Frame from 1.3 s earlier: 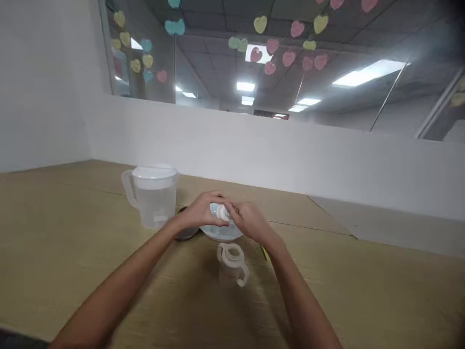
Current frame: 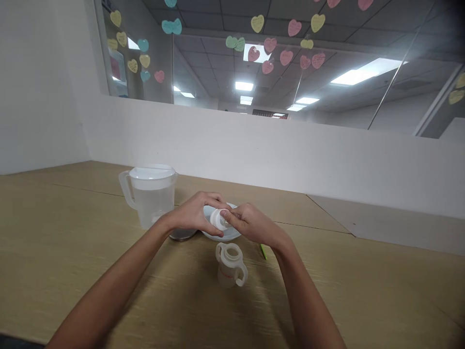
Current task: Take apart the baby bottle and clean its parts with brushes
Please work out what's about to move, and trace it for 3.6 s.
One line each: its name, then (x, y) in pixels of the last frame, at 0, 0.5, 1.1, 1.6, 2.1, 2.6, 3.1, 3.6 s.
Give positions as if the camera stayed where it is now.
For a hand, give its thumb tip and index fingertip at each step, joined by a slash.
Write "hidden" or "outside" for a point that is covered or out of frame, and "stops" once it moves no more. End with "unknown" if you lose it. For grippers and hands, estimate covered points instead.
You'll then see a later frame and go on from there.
white bottle collar ring: (218, 220) (220, 209) (218, 220) (216, 228) (216, 228) (216, 223) (210, 218) hidden
clear silicone bottle nipple: (223, 221) hidden hidden (222, 227) (223, 227) (261, 219) (234, 217) (229, 224)
left hand: (222, 235)/(232, 217) (228, 224)/(233, 203) (224, 234)/(224, 225) (217, 246)/(221, 234) (216, 249)/(219, 236) (213, 243)/(229, 224) (214, 224)/(216, 215) unknown
right hand: (222, 215)/(236, 231) (220, 205)/(238, 218) (219, 212)/(225, 225) (218, 221)/(229, 233) (218, 222)/(231, 234) (255, 204)/(264, 224) (237, 221)/(236, 215) (234, 225)/(233, 221)

